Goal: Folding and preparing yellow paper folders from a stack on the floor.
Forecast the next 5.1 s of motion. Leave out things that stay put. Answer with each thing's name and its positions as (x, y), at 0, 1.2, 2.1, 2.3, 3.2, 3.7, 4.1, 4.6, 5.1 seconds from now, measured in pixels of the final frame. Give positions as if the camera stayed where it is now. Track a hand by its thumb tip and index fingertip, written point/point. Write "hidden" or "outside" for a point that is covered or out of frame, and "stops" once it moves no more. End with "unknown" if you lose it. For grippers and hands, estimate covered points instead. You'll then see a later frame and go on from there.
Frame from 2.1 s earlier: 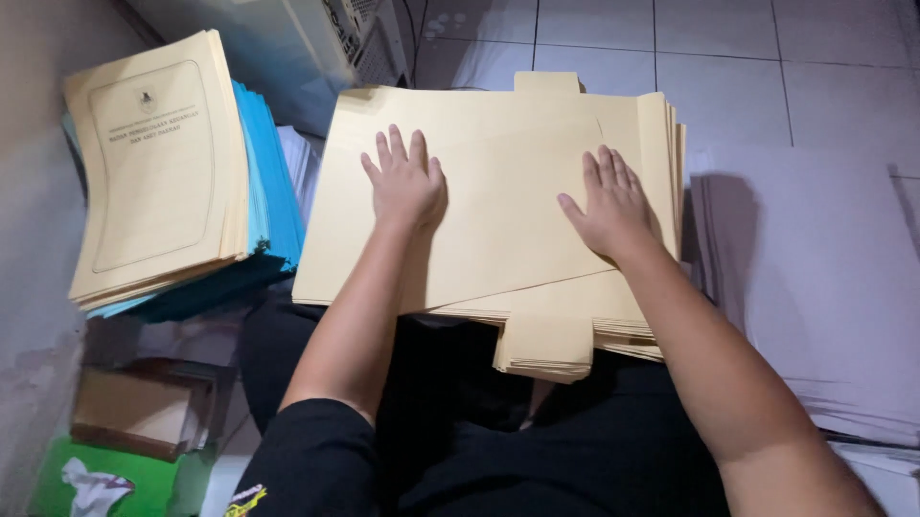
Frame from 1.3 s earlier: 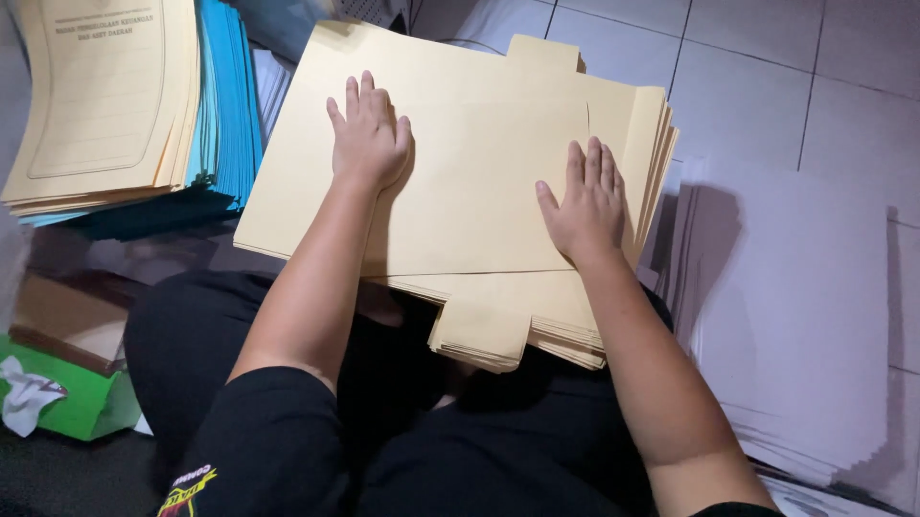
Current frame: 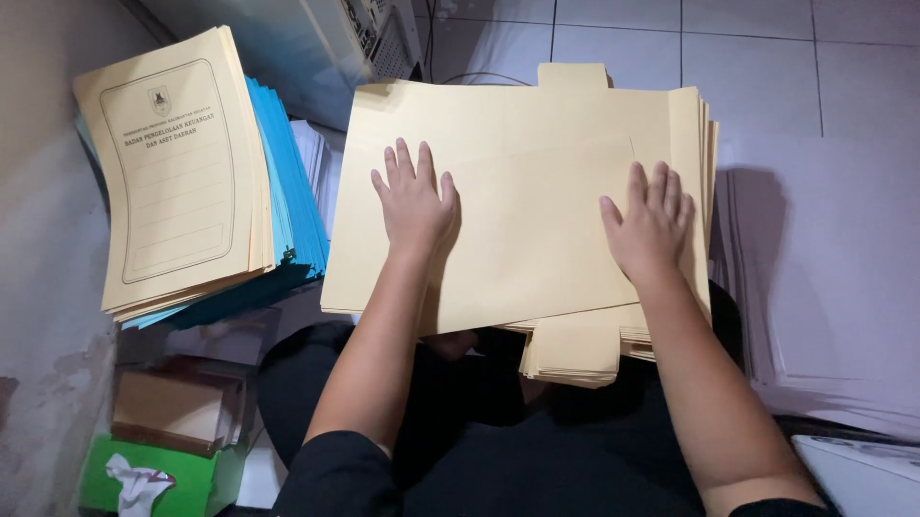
stack of unfolded yellow folders: (520, 208) (531, 216) (534, 226) (534, 226) (540, 209) (522, 236) (541, 247) (539, 246) (542, 237)
yellow paper folder: (517, 233) (534, 238) (537, 250) (538, 248) (546, 234) (532, 268) (548, 272) (549, 269) (544, 258)
left hand: (448, 178)/(424, 149) (327, 284)/(343, 273) (357, 296)/(365, 278) (373, 298)/(369, 277) (364, 328)/(365, 308) (334, 340)/(336, 318) (367, 338)/(371, 318) (380, 344)/(388, 320) (408, 377)/(385, 426)
right hand: (604, 200)/(637, 169) (669, 252)/(681, 244) (686, 259)/(677, 242) (682, 254)/(673, 237) (708, 226)/(697, 205) (703, 274)/(692, 254) (710, 277)/(697, 262) (695, 258)/(685, 245) (731, 246)/(749, 215)

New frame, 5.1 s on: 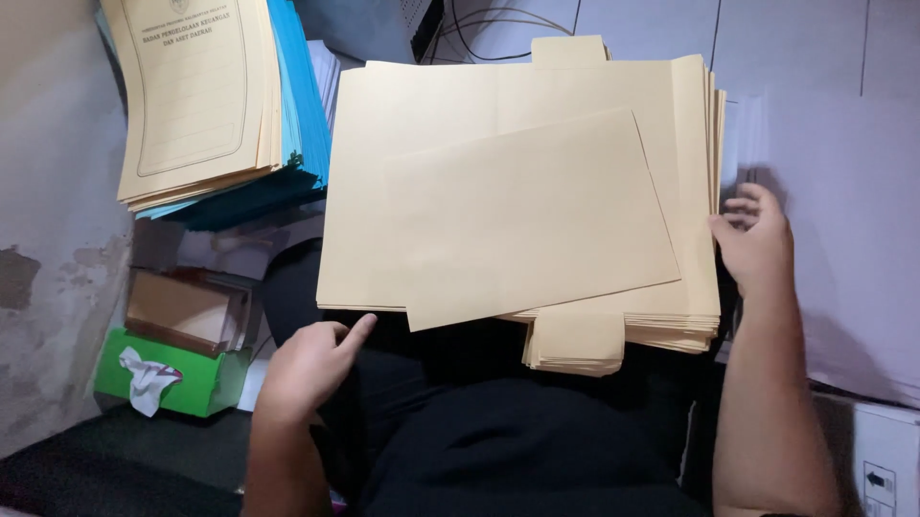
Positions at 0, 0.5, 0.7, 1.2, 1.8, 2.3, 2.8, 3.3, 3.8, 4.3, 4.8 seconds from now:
stack of unfolded yellow folders: (520, 194) (504, 168) stops
yellow paper folder: (526, 215) (519, 199) (531, 202) (530, 213) (532, 205) (526, 204) (538, 199) (612, 140) (401, 77) (189, 44) (203, 92)
left hand: (368, 320)/(344, 364) (463, 214)/(433, 179) (461, 216)/(443, 178) (457, 174)/(450, 137) (538, 275)/(529, 216) (531, 269)/(498, 208) (483, 306)/(496, 251) (418, 296)/(431, 267) (390, 289)/(413, 279) (242, 114)/(239, 112) (393, 197)/(407, 199)
right hand: (716, 222)/(741, 191) (600, 247)/(622, 212) (520, 241)/(529, 198) (593, 156)/(623, 119) (599, 185)/(625, 146) (489, 169)/(494, 131) (612, 159)/(642, 123) (630, 265)/(623, 157) (474, 184)/(483, 165) (502, 185)/(499, 178) (505, 178)/(498, 179)

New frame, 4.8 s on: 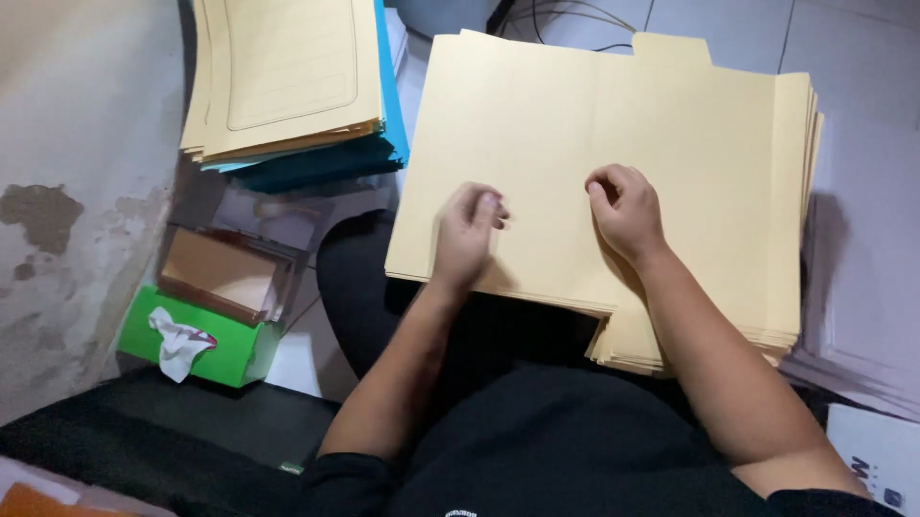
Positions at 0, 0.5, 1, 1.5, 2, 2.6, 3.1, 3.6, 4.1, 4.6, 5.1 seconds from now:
yellow paper folder: (592, 180) (599, 167) (609, 168) (609, 168) (608, 166) (606, 166) (610, 166) (609, 166) (614, 165) (607, 186) (564, 156)
left hand: (490, 195)/(501, 199) (606, 320)/(623, 248) (592, 321)/(623, 248) (618, 292)/(623, 259) (613, 280)/(634, 226) (585, 264)/(617, 252) (584, 256)/(609, 239) (580, 251)/(606, 235) (627, 297)/(630, 258) (625, 293)/(646, 277) (611, 274)/(619, 248)
right hand: (594, 187)/(587, 187) (644, 275)/(647, 260) (638, 348)/(643, 282) (685, 279)/(683, 284) (653, 323)/(659, 264) (656, 264)/(683, 222) (661, 253)/(694, 213) (662, 245)/(694, 203) (664, 242)/(700, 202) (668, 327)/(666, 273) (631, 290)/(625, 258)

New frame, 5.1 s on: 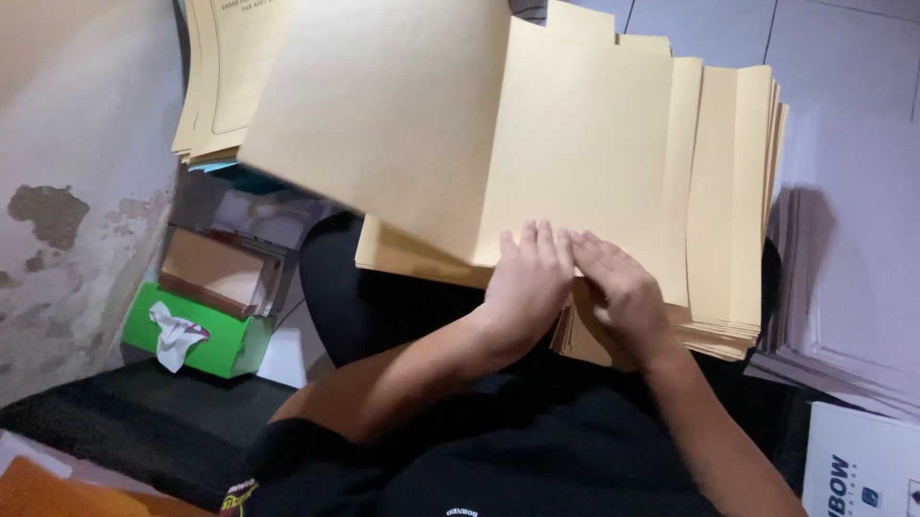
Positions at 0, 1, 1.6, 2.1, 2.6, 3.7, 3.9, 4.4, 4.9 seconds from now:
yellow paper folder: (489, 144) (450, 161) (441, 165) (446, 168) (447, 165) (572, 175) (546, 178) (551, 178) (542, 175)
left hand: (554, 261)/(562, 234) (566, 298)/(598, 275) (556, 307)/(594, 278) (556, 312)/(594, 282) (562, 318)/(591, 279) (417, 155)/(407, 110) (414, 154)/(405, 117) (538, 180)/(520, 142) (515, 148)/(491, 110)
right hand: (576, 276)/(567, 244) (604, 245)/(617, 204) (597, 229)/(613, 187) (608, 154)/(627, 119) (620, 109)/(641, 69) (710, 200)/(730, 174) (665, 181)/(696, 146) (553, 201)/(559, 166) (604, 115)/(635, 83)

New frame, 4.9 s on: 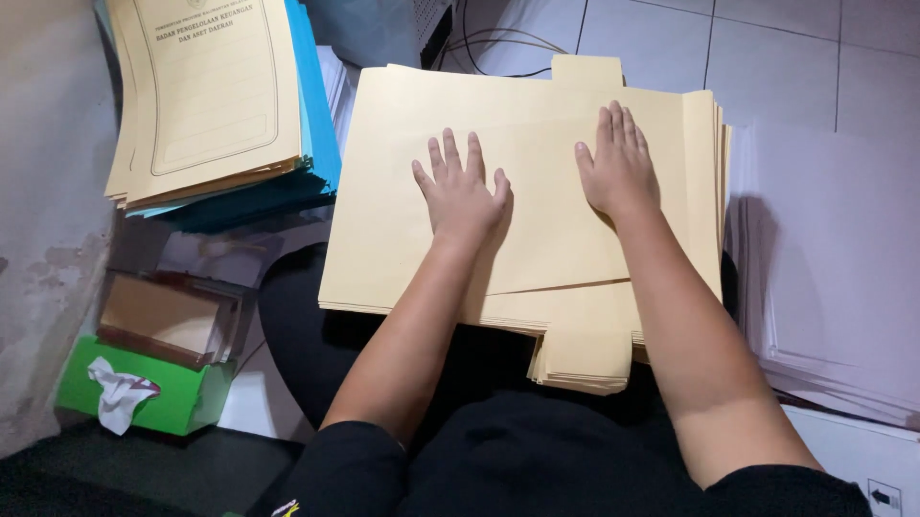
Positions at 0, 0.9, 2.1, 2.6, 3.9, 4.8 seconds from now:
yellow paper folder: (525, 201) (518, 204) (526, 218) (524, 204) (522, 224) (524, 209)
left hand: (499, 176)/(473, 140) (489, 159)/(486, 129) (457, 147)/(449, 119) (499, 232)/(467, 196) (482, 250)/(467, 217) (439, 209)/(419, 177)
right hand: (580, 144)/(606, 115) (535, 149)/(549, 115) (553, 139)/(583, 111) (586, 209)/(631, 181) (559, 225)/(579, 183) (608, 197)/(636, 164)

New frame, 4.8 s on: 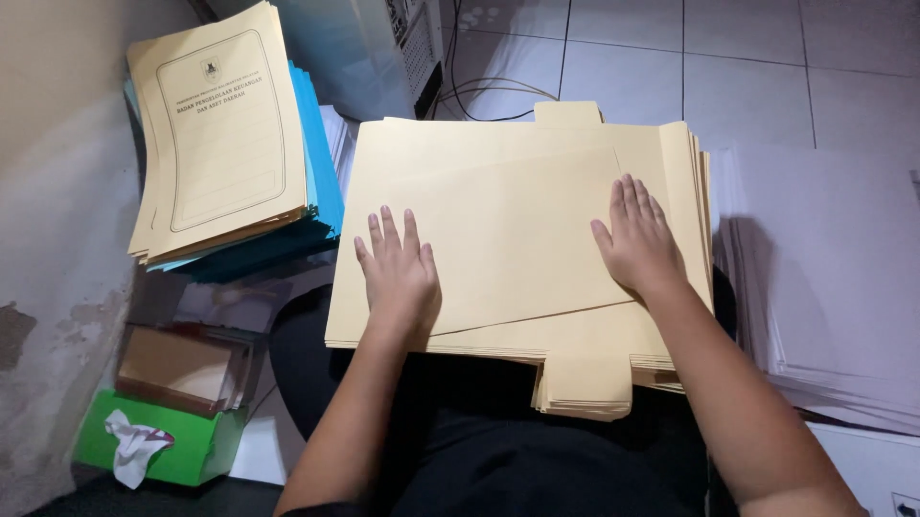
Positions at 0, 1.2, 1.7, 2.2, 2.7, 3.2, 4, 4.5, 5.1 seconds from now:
yellow paper folder: (510, 241) (600, 263) (557, 191) (260, 148) (211, 134) (228, 163) stops
yellow paper folder: hidden hidden (316, 293) (316, 293) (316, 293) (316, 293) (547, 268) (538, 233) (532, 228)
left hand: (428, 246)/(407, 216) (450, 329)/(453, 310) (395, 347)/(429, 328) (300, 252)/(308, 247) (238, 206)/(229, 221) (544, 328)/(544, 297) (562, 349)/(553, 279) (549, 324)/(561, 294) (542, 313)/(557, 293)
right hand: (594, 222)/(619, 188) (801, 267)/(797, 260) (630, 285)/(620, 277) (519, 237)/(508, 220) (544, 256)/(535, 248) (539, 257)/(535, 244) (610, 318)/(606, 298) (598, 297)/(618, 262) (569, 295)/(580, 254)

